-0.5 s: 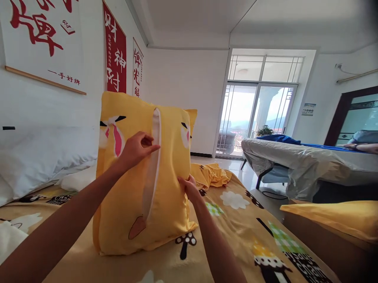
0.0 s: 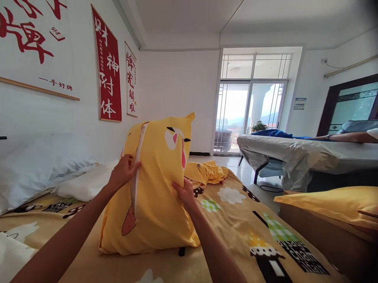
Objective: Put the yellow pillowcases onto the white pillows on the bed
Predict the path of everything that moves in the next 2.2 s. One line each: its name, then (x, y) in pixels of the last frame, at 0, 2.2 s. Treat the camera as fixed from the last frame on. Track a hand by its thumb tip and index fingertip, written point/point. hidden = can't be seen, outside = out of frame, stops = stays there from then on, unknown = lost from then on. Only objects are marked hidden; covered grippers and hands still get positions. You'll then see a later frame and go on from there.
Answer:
pillow in yellow rabbit-print pillowcase: (151, 189) (135, 229)
left hand: (138, 161)/(132, 161) (163, 194)/(160, 199)
right hand: (173, 183)/(173, 180) (213, 225)/(220, 238)

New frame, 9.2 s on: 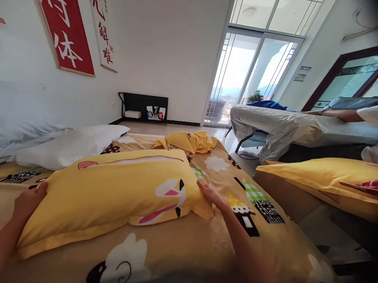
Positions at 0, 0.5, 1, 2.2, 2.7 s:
pillow in yellow rabbit-print pillowcase: (118, 193) (114, 194) (122, 190) (100, 197) (78, 196)
right hand: (197, 181)/(199, 195) (198, 201)/(195, 200) (203, 187)/(201, 188) (194, 180)/(194, 172) (181, 201)/(187, 208)

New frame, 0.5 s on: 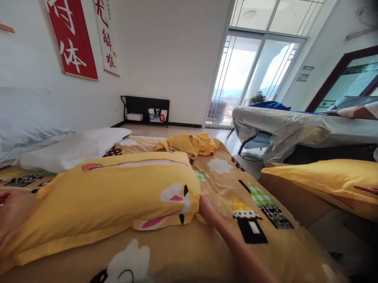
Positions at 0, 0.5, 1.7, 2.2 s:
pillow in yellow rabbit-print pillowcase: (115, 197) (123, 192) (101, 200) (79, 199)
right hand: (201, 204)/(198, 203) (206, 190)/(204, 191) (197, 182)/(196, 174) (184, 204)/(190, 212)

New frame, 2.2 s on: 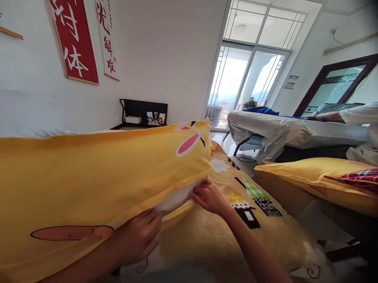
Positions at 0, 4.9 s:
pillow in yellow rabbit-print pillowcase: (103, 189) (124, 175)
right hand: (190, 195)/(195, 201) (211, 222)/(210, 224)

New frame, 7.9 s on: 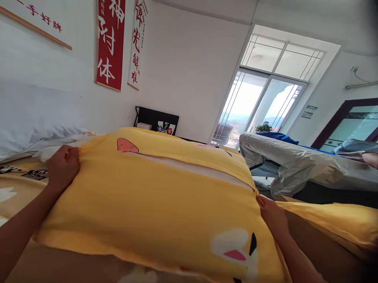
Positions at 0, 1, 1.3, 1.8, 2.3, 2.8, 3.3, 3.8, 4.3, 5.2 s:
pillow in yellow rabbit-print pillowcase: (159, 200) (162, 199) (157, 194) (161, 193) (160, 194) stops
left hand: (82, 155)/(81, 161) (127, 165)/(126, 165) (201, 180)/(202, 176) (206, 192)/(208, 187) (212, 200)/(215, 194) (212, 199)/(215, 194) (212, 199)/(215, 193) (212, 199)/(215, 193) (211, 199)/(211, 190) (218, 192)/(215, 190)

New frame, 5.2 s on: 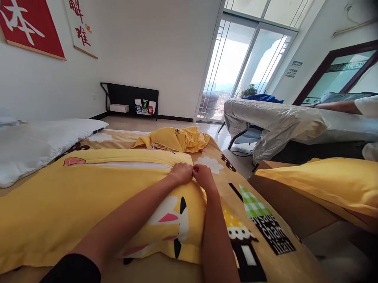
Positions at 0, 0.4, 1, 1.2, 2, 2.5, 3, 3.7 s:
right hand: (193, 171)/(191, 175) (192, 178)/(187, 176) (196, 177)/(192, 176) (196, 176)/(193, 176) (196, 174)/(194, 174) (192, 174)/(189, 174) (191, 173)/(188, 173) (192, 171)/(195, 175)

